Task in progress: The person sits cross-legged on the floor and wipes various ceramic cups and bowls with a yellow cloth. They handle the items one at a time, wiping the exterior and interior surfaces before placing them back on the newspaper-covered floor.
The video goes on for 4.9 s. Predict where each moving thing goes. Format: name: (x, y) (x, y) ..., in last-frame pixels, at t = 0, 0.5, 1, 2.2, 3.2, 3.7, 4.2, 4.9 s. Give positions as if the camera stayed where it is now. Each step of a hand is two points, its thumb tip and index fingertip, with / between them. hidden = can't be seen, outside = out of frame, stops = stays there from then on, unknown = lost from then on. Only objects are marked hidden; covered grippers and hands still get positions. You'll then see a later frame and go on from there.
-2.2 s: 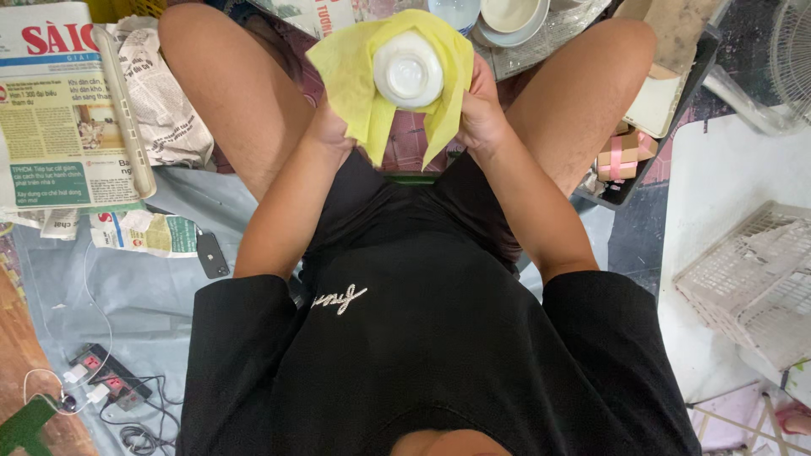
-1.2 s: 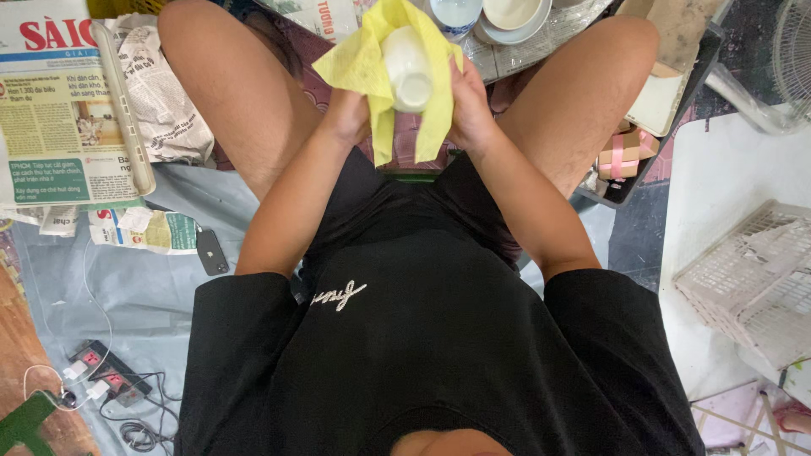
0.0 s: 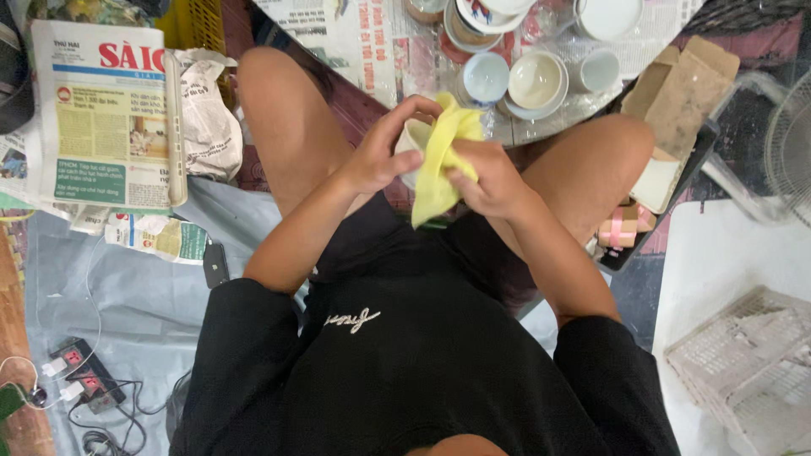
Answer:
yellow cloth: (444, 155) (431, 147) (398, 170) (381, 172) (398, 123) (412, 122) (407, 118) (438, 99)
white cup with green interior: (416, 152) (341, 13) outside hidden hidden hidden hidden hidden
left hand: (424, 162)/(443, 113) (346, 49)/outside outside outside (391, 48)/(453, 75) (430, 114)/(423, 79) (419, 113)/(435, 82) (417, 115)/(424, 78)
right hand: (459, 163)/(453, 163) (488, 158)/(471, 167) (455, 168)/(437, 175) (445, 144)/(428, 155) (400, 151)/(404, 130) (419, 125)/(411, 123) (415, 138)/(417, 124) (448, 97)/(417, 97)

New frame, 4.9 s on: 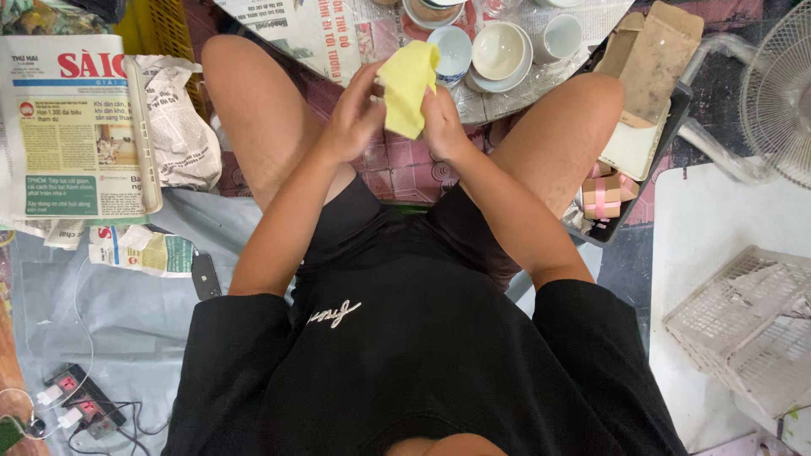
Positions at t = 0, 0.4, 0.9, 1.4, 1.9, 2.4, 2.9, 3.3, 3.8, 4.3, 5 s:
yellow cloth: (408, 84) (396, 107) (402, 102) (404, 94) (407, 94) (402, 110) (396, 92) (399, 92) (392, 87) (385, 98) (399, 88)
orange patterned ceramic cup: hidden hidden hidden hidden hidden hidden (374, 84) (374, 75) (373, 59) (375, 66) (379, 60)
left hand: (389, 101)/(392, 64) (382, 80)/(408, 95) (396, 104)/(408, 81) (384, 123)/(392, 68) (411, 141)/(397, 68) (380, 118)/(410, 80) (346, 86)/(394, 70) (396, 111)/(372, 44) (406, 113)/(357, 39) (344, 67)/(391, 67) (402, 111)/(367, 41)
right hand: (418, 81)/(387, 85) (393, 130)/(401, 127) (406, 117)/(394, 115) (412, 100)/(395, 101) (414, 112)/(397, 106) (388, 152)/(395, 125) (401, 125)/(400, 116) (405, 120)/(406, 109) (399, 109)/(400, 95) (400, 124)/(401, 112) (400, 115)/(400, 101)

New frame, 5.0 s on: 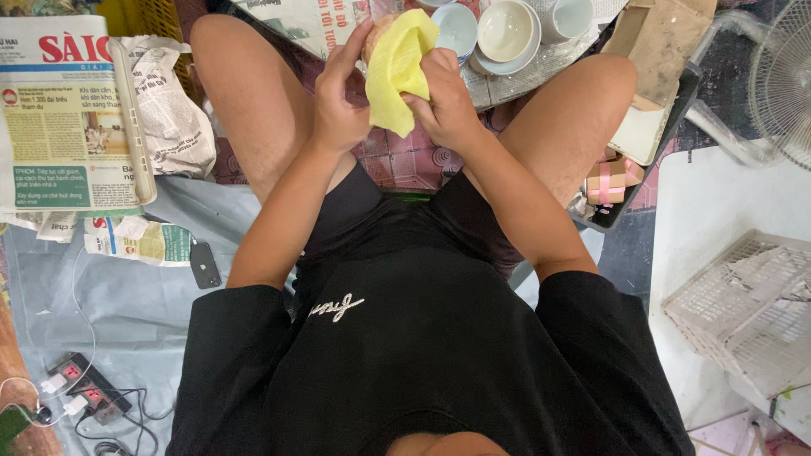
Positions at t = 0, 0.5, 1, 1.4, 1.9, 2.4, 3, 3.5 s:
yellow cloth: (399, 70) (395, 67) (387, 91) (389, 96) (387, 88) (411, 68) (400, 67) (404, 72)
orange patterned ceramic cup: (378, 41) (376, 52) (375, 63) (374, 71) (380, 64) (385, 55) stops
left hand: (402, 95)/(366, 19) (405, 100)/(390, 57) (399, 98)/(400, 64) (335, 51)/(398, 48) (363, 61)/(410, 62) (392, 80)/(388, 34) (359, 50)/(397, 30) (383, 66)/(395, 38)
right hand: (400, 99)/(400, 84) (400, 101)/(405, 79) (387, 137)/(396, 100) (382, 132)/(398, 98) (392, 133)/(396, 80) (409, 107)/(405, 88) (401, 95)/(404, 85) (398, 111)/(395, 91)

